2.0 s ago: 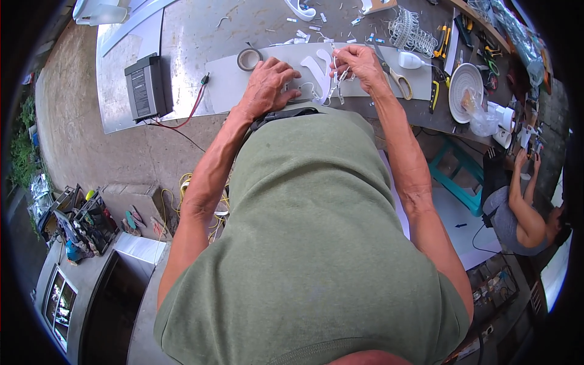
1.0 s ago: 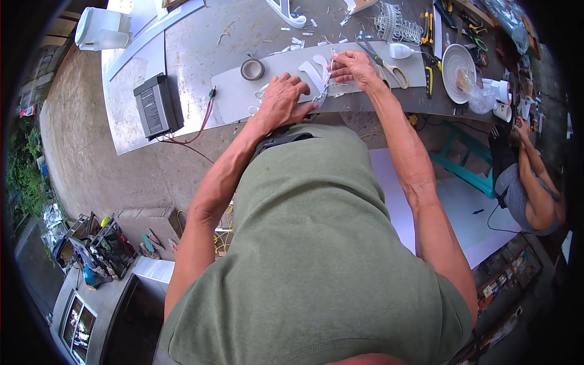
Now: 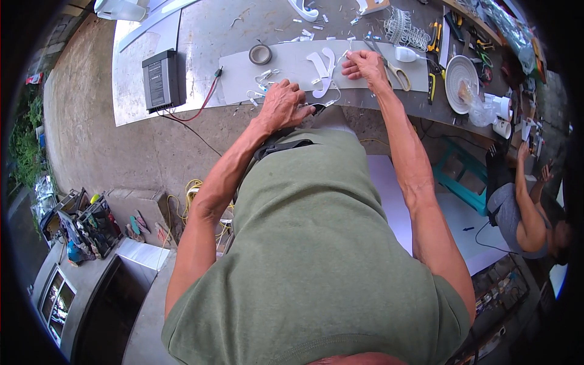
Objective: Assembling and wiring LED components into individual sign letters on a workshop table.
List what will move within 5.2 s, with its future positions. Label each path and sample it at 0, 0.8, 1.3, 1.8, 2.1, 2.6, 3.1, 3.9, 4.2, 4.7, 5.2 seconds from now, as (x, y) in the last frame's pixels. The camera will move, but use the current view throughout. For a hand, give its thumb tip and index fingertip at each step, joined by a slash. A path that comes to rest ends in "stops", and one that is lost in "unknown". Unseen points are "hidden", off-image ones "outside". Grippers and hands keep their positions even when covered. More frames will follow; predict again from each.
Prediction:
white wired LED module string: (327, 103) (314, 88) (322, 74) stops
left hand: (305, 108)/(300, 102) (318, 99)/(308, 92) (318, 83)/(313, 76) (314, 82)/(310, 69) (317, 81)/(311, 71) stops
right hand: (346, 52)/(345, 59) (320, 84)/(317, 79) (331, 73)/(331, 70) (330, 70)/(328, 67) (327, 70)/(326, 67) stops

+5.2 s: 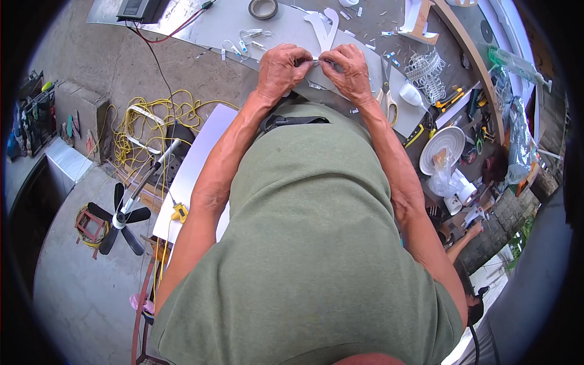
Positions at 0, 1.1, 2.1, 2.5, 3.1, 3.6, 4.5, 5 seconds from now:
white wired LED module string: (316, 60) (316, 60) (317, 61) (322, 62) (327, 59) stops
right hand: (322, 64)/(322, 58) (321, 64)/(321, 59) (324, 66)/(325, 59) (332, 70)/(333, 56) (340, 45)/(339, 43) (353, 43)/(352, 37) (336, 48)/(335, 42) (332, 43)/(333, 39)

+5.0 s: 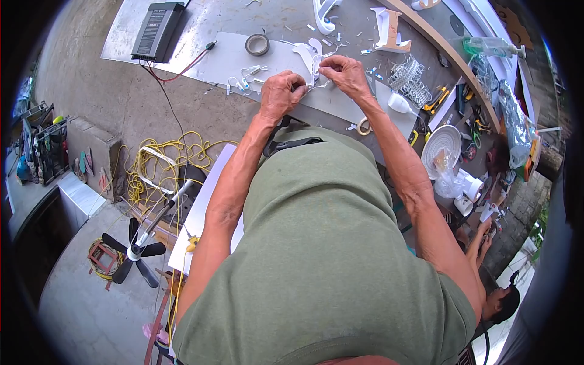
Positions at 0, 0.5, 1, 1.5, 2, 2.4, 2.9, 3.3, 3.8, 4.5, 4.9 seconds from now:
left hand: (306, 89)/(304, 86) (306, 89)/(304, 86) (306, 90)/(304, 86) (306, 88)/(304, 84) (307, 88)/(304, 83) (305, 89)/(304, 82) (306, 89)/(315, 76) (305, 88)/(312, 71) (306, 88)/(316, 75) stops
right hand: (321, 70)/(321, 66) (322, 65)/(319, 60) (321, 63)/(320, 56) (336, 62)/(330, 54) (324, 68)/(321, 64) (319, 69)/(319, 67) (321, 70)/(329, 64) (320, 69)/(325, 64) (319, 68)/(324, 63) (321, 64)/(325, 60) (336, 65)/(339, 58)

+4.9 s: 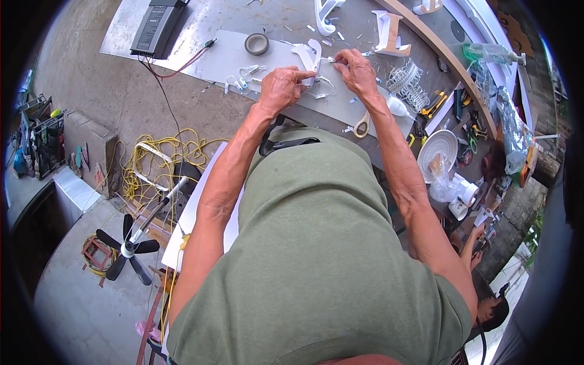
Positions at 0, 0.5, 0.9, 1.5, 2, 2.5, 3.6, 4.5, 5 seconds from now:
white wired LED module string: (318, 76) (319, 75) (319, 75) (319, 74) (320, 74) (319, 75) (318, 76) (309, 85) (304, 90)
left hand: (302, 89)/(314, 75) (304, 88)/(315, 75) (301, 88)/(316, 75) (304, 88)/(317, 77) (302, 88)/(317, 76) (306, 87)/(317, 76) (304, 88)/(315, 75) (302, 86)/(309, 68) (296, 82)/(293, 71)
right hand: (334, 66)/(338, 60) (333, 55)/(333, 51) (324, 50)/(326, 44) (323, 44)/(320, 38) (319, 42)/(315, 38) (316, 42)/(315, 37) (320, 69)/(320, 66) (313, 82)/(312, 75) (312, 91)/(312, 85)

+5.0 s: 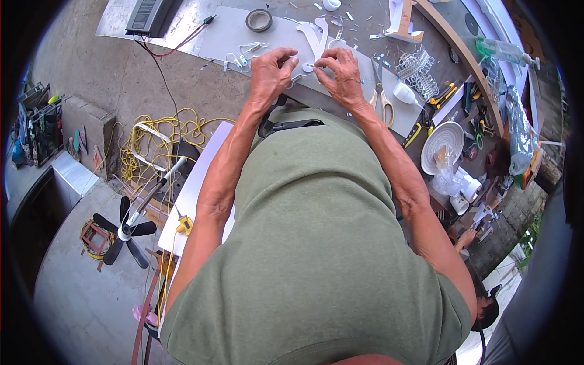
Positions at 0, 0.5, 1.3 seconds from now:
left hand: (300, 61)/(297, 49) (311, 70)/(312, 72) (314, 75)/(315, 69)

